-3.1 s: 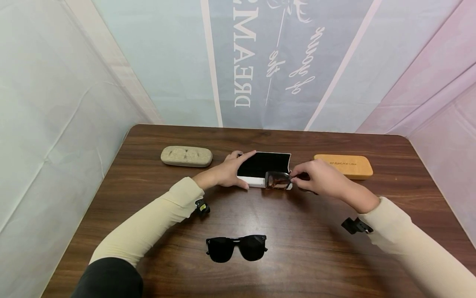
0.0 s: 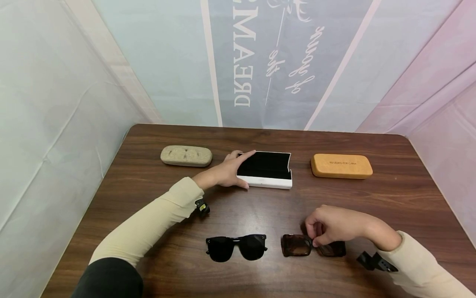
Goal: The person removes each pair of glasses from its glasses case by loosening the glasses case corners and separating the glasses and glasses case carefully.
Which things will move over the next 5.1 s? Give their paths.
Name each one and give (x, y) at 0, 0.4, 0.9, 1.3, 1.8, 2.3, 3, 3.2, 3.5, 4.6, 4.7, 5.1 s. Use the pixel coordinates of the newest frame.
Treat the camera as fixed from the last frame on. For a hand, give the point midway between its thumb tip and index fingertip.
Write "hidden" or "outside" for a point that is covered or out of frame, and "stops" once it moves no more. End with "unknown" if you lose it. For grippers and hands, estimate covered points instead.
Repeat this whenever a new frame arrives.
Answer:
right hand: (320, 247) (320, 247) (316, 242) (311, 230) (300, 210) (291, 195) (285, 174) (285, 170) (284, 165) (288, 152) (289, 151) (293, 151)

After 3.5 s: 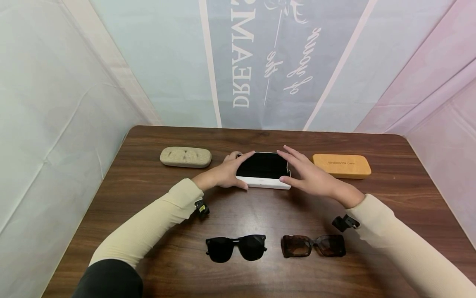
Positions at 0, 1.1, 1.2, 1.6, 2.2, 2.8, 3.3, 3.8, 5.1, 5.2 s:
left hand: (255, 170) (255, 169) (254, 169) (252, 167) (253, 171) (254, 176) stops
right hand: (283, 165) (287, 152) (288, 152) (292, 151) (289, 157) (290, 167) (289, 174) (288, 177) stops

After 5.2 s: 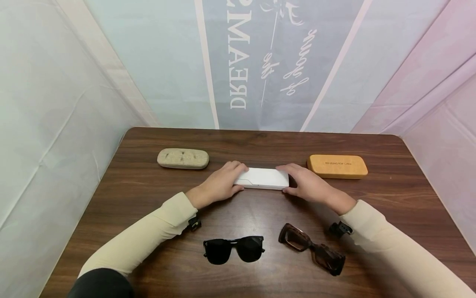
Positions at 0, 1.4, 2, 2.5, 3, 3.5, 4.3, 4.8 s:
white glasses case: (262, 178) (265, 162) stops
left hand: (250, 180) (252, 162) (253, 163) (253, 163) (250, 161) (233, 154) (209, 155) (191, 156)
right hand: (285, 179) (286, 162) (286, 162) (286, 163) (283, 161) (273, 155) (247, 153) (233, 155)

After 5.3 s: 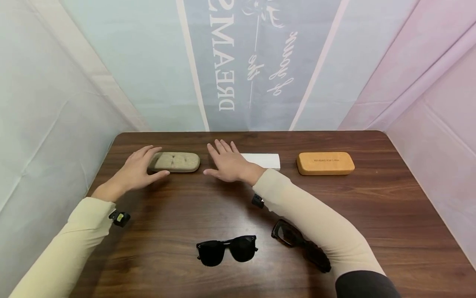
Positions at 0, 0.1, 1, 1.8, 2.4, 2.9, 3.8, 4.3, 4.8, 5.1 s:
beige patterned glasses case: (175, 162) (175, 162) (174, 162) (174, 163) (175, 165) (177, 167) (188, 171) (198, 173) (209, 175) (216, 177)
left hand: (165, 161) (163, 161) (161, 162) (159, 163) (162, 166) (163, 170) (174, 174) (183, 177) (194, 179) (201, 181)
right hand: (208, 157) (204, 158) (189, 163) (192, 164) (195, 165) (197, 166) (210, 172) (219, 174) (230, 175) (236, 176)

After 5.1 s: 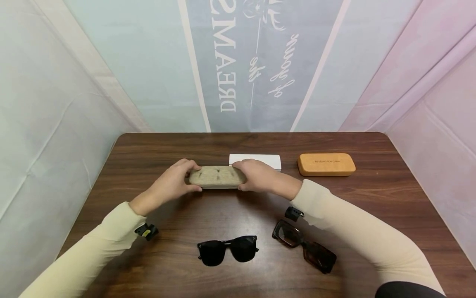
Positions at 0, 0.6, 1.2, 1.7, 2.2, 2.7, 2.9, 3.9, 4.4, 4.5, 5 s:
beige patterned glasses case: (217, 177) (230, 180) (242, 184) (252, 188) (256, 190) stops
left hand: (203, 181) (216, 184) (228, 188) (238, 190) (243, 192) stops
right hand: (238, 177) (250, 181) (262, 185) (272, 189) (276, 190) (277, 191) (274, 191) (272, 191) (273, 189) (273, 187) (274, 182)

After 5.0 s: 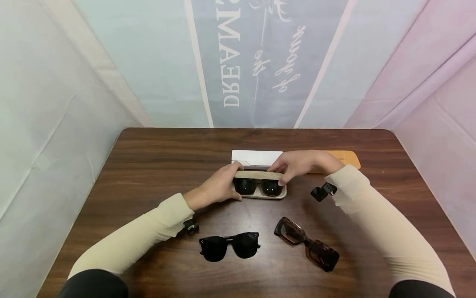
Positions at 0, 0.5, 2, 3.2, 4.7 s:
right hand: (277, 179) (279, 177) (277, 170) (272, 193) (264, 196)

